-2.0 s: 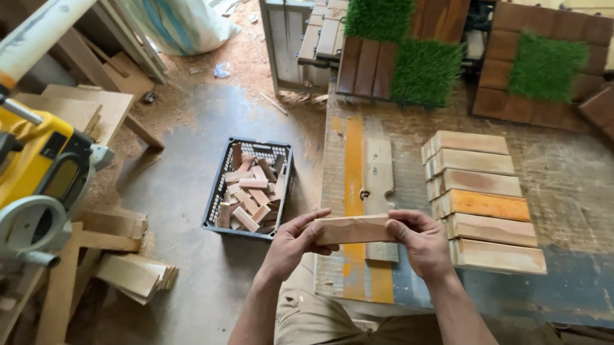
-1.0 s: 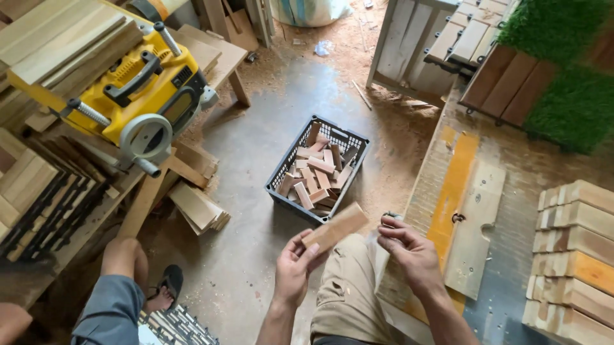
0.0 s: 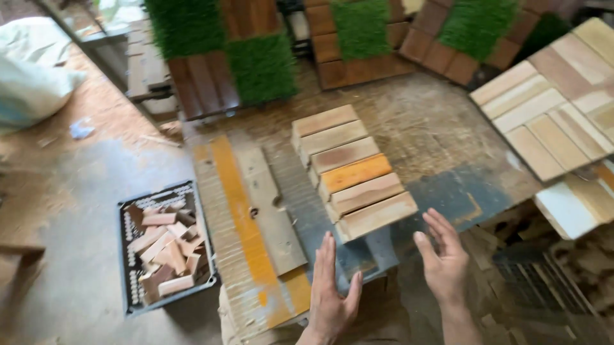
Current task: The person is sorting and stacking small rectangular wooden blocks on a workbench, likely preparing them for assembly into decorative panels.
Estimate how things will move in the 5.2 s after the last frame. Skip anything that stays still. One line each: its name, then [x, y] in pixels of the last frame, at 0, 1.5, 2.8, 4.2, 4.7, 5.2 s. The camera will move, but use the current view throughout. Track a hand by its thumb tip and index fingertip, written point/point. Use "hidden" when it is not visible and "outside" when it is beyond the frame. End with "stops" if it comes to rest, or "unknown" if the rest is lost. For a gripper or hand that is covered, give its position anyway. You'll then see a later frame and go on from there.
pale wooden block: [378, 217] [241, 266] [234, 215] [240, 279] [238, 272] [237, 222]
left hand: [359, 273]/[331, 239] [218, 262]/[213, 276] [237, 224]/[222, 207] [231, 281]/[197, 278] [250, 279]/[213, 253] [247, 233]/[229, 214]
right hand: [419, 234]/[424, 216] [251, 278]/[250, 245] [242, 225]/[237, 201] [261, 294]/[247, 252] [260, 281]/[246, 256] [246, 234]/[239, 213]

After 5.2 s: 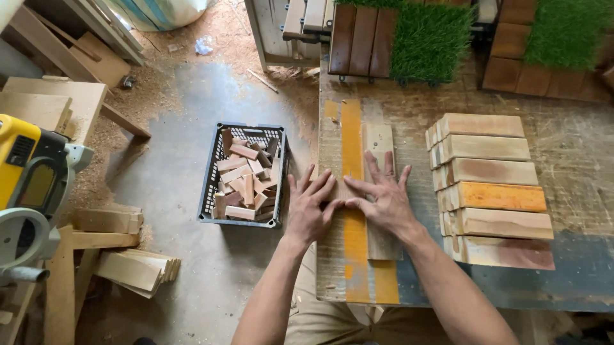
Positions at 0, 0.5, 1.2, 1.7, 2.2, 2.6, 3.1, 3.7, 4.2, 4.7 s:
pale wooden block: [338, 189] [338, 170] [355, 216] [353, 249] [300, 261] [267, 240] hidden hidden hidden hidden
wooden block with dark reddish patch: [508, 253] [508, 253] [508, 253] [508, 253] [508, 253] [508, 253] [508, 253] [495, 247] [362, 245] [325, 236]
left hand: [345, 203]/[335, 178] [342, 182]/[336, 159] [356, 199]/[363, 215] [306, 250]/[322, 234] [269, 285]/[272, 265] [249, 273]/[247, 254] [276, 240]/[265, 228] [490, 294]/[477, 243] [350, 267]/[332, 243] [334, 254]/[305, 221]
right hand: [345, 204]/[344, 181] [345, 182]/[344, 160] [385, 194]/[380, 175] [397, 244]/[392, 221] [328, 257]/[326, 228] [308, 258]/[306, 230] [421, 282]/[415, 266] [522, 276]/[556, 250] [390, 271]/[398, 248] [340, 254]/[340, 220]

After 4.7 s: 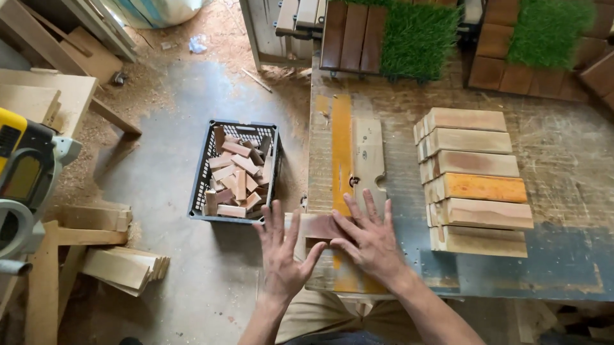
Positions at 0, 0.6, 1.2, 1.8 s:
wooden block with dark reddish patch: [317, 227] [322, 178] [322, 146] [338, 148]
left hand: [325, 244]/[296, 210] [329, 187]/[320, 168] [328, 154]/[322, 138] [334, 156]/[330, 158]
right hand: [331, 244]/[331, 210] [332, 192]/[333, 168] [332, 158]/[333, 135] [361, 193]/[367, 165]

